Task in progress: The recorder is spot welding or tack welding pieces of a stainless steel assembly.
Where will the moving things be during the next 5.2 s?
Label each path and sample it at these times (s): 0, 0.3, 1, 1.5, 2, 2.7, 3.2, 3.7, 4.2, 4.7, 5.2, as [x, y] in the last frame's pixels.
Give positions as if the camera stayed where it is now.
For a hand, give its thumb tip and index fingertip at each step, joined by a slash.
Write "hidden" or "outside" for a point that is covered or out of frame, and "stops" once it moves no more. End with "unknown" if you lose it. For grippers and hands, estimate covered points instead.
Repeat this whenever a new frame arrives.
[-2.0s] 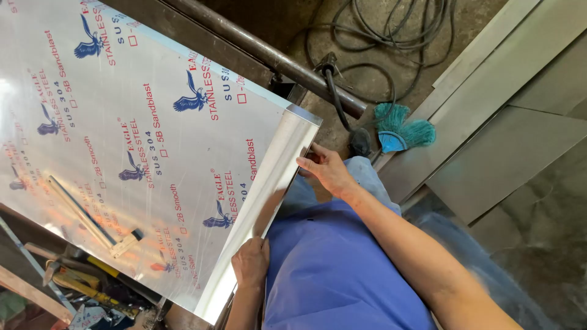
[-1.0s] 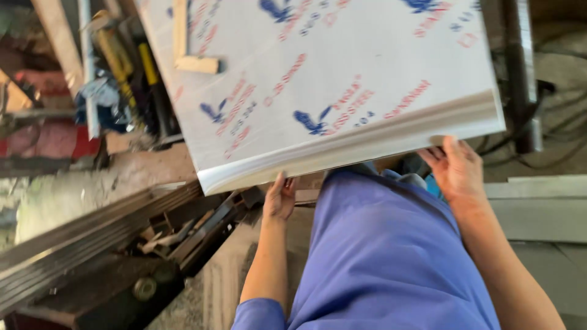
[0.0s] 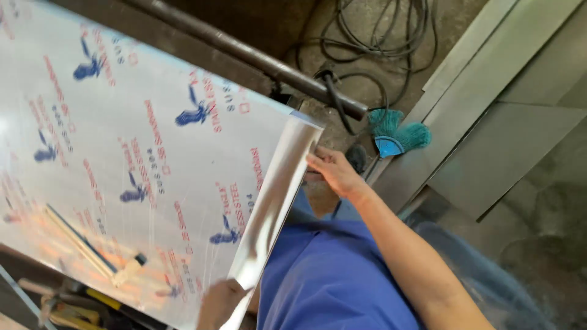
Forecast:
narrow stainless steel strip: [278, 238] [290, 236] [296, 232] [301, 238] [297, 238] [292, 235] [296, 235] [290, 238] [289, 236] [279, 251] [283, 255]
left hand: [250, 288]/[240, 293] [301, 173]/[295, 130] [317, 168]/[309, 127] [322, 175]/[312, 129] [324, 170]/[299, 135] [326, 170]/[300, 137] [324, 165]/[307, 133] [324, 161]/[313, 129] [321, 160]/[315, 130] [305, 228]/[300, 223] [284, 242]/[296, 222]
right hand: [311, 157]/[303, 151] [308, 165]/[300, 155] [310, 169]/[308, 167] [314, 174]/[314, 174] [306, 174]/[318, 175] [308, 176]/[303, 160] [309, 170]/[306, 168] [308, 170]/[301, 165] [307, 172]/[298, 164] [311, 173]/[305, 161] [316, 173]/[309, 161]

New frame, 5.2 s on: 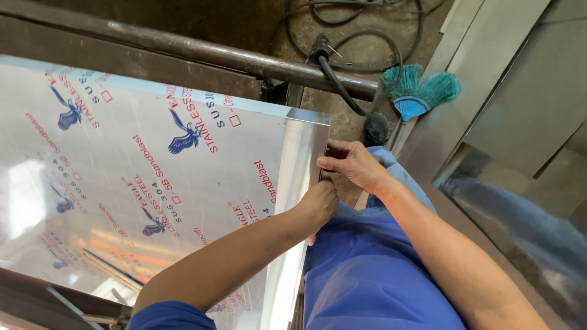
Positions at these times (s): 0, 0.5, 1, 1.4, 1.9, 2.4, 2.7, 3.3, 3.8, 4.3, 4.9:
narrow stainless steel strip: [305, 249] [315, 240] [326, 242] [327, 240] [330, 240] [327, 241] [312, 236] [289, 227] [293, 218] [297, 208] [298, 207]
left hand: [307, 233]/[316, 211] [314, 232]/[322, 206] [319, 241]/[323, 204] [324, 241]/[324, 203] [325, 240]/[331, 199] [323, 237]/[330, 203] [351, 247]/[340, 235] [297, 320]/[289, 288] [291, 290]/[289, 272] [289, 306]/[279, 281] [287, 306]/[277, 280]
right hand: [320, 161]/[312, 148] [331, 139]/[315, 130] [334, 135]/[313, 128] [332, 133]/[314, 129] [335, 133]/[318, 128] [330, 139]/[313, 133] [315, 115]/[296, 118] [258, 100]/[247, 81] [286, 106]/[262, 71] [293, 47]/[276, 32] [296, 48]/[278, 25]

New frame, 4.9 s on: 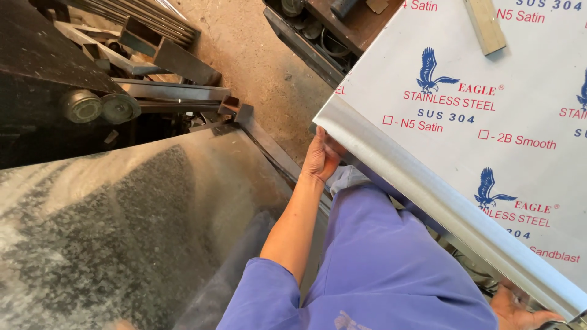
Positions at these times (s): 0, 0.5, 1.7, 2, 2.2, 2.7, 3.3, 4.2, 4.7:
narrow stainless steel strip: [420, 214] [423, 212] [427, 205] [423, 201] [425, 197] hidden hidden [430, 228] [432, 228]
left hand: [318, 128]/[339, 121] [318, 127]/[338, 119] [314, 125]/[336, 116] [307, 125]/[323, 123] [304, 124]/[319, 124] [296, 131]/[307, 141] unknown
right hand: [566, 319]/[554, 288] [568, 316]/[551, 287] [583, 301]/[551, 268] [585, 300]/[562, 262] outside/[567, 251] outside/[571, 241] outside/[539, 302] [537, 289]/[522, 262] [558, 288]/[545, 254]

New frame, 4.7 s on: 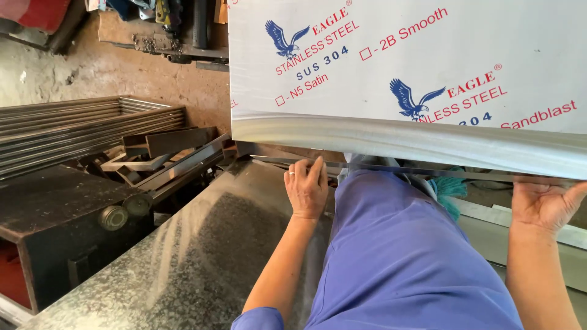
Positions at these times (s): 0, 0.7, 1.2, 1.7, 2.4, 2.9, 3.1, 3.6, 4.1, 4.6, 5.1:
narrow stainless steel strip: [404, 171] [402, 171] [400, 169] [398, 166] [399, 163] [398, 168] [398, 166] [396, 168] [394, 171] [407, 190] [413, 205]
left hand: [321, 165]/[314, 151] [319, 152]/[315, 153] [318, 151]/[316, 152] [317, 149]/[314, 150] [317, 147]/[321, 148] [317, 151]/[316, 155] [313, 151]/[312, 155] [259, 157]/[263, 163] [294, 181]/[293, 167] [396, 198]/[392, 190] [429, 223]/[435, 216]
right hand: outside/[570, 148] [585, 187]/[562, 149] outside/[565, 146] outside/[570, 143] outside/[565, 140] outside/[559, 145] outside/[552, 143] [576, 184]/[545, 146] [566, 189]/[539, 151] [514, 213]/[496, 187] [516, 219]/[502, 189]

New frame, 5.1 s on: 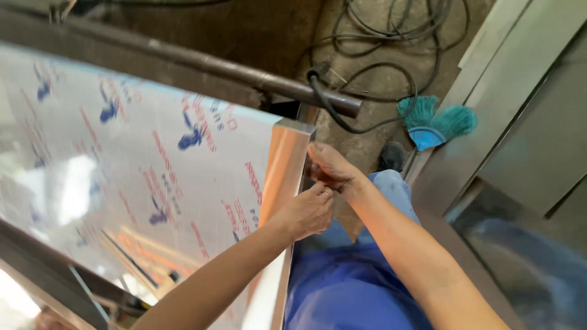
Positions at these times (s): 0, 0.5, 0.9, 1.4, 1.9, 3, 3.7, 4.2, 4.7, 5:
narrow stainless steel strip: [289, 252] [303, 229] [308, 229] [307, 240] [302, 227] [298, 231] [297, 231] [292, 237] [307, 229] [307, 229]
left hand: [322, 217]/[317, 209] [312, 223]/[311, 209] [298, 240]/[307, 207] [291, 239]/[303, 213] [291, 245]/[301, 216] [285, 243]/[300, 214] [287, 245]/[297, 210] [279, 235]/[290, 205] unknown
right hand: [315, 142]/[298, 142] [319, 138]/[303, 139] [325, 139]/[309, 139] [320, 138]/[303, 141] [322, 140]/[308, 141] [324, 139]/[306, 135] [319, 140]/[303, 135] [317, 142]/[302, 139] [320, 141]/[306, 137] [324, 146]/[310, 140]

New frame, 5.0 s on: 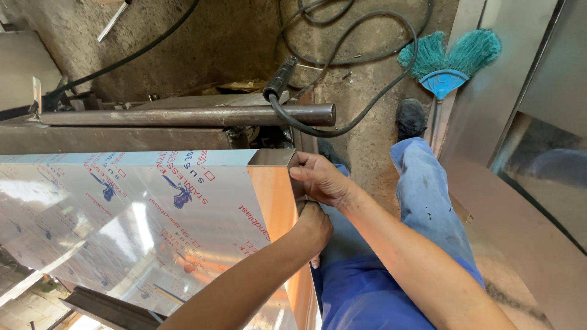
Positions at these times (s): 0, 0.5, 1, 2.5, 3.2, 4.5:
black welding electrode holder with cable: [280, 79] [280, 79] [276, 79] [358, 220] [358, 221] [392, 202]
right hand: [295, 167]/[282, 164] [293, 171]/[286, 168] [262, 74]/[294, 55] [360, 242]/[362, 237] [361, 242]/[360, 235] [383, 219]/[384, 226]

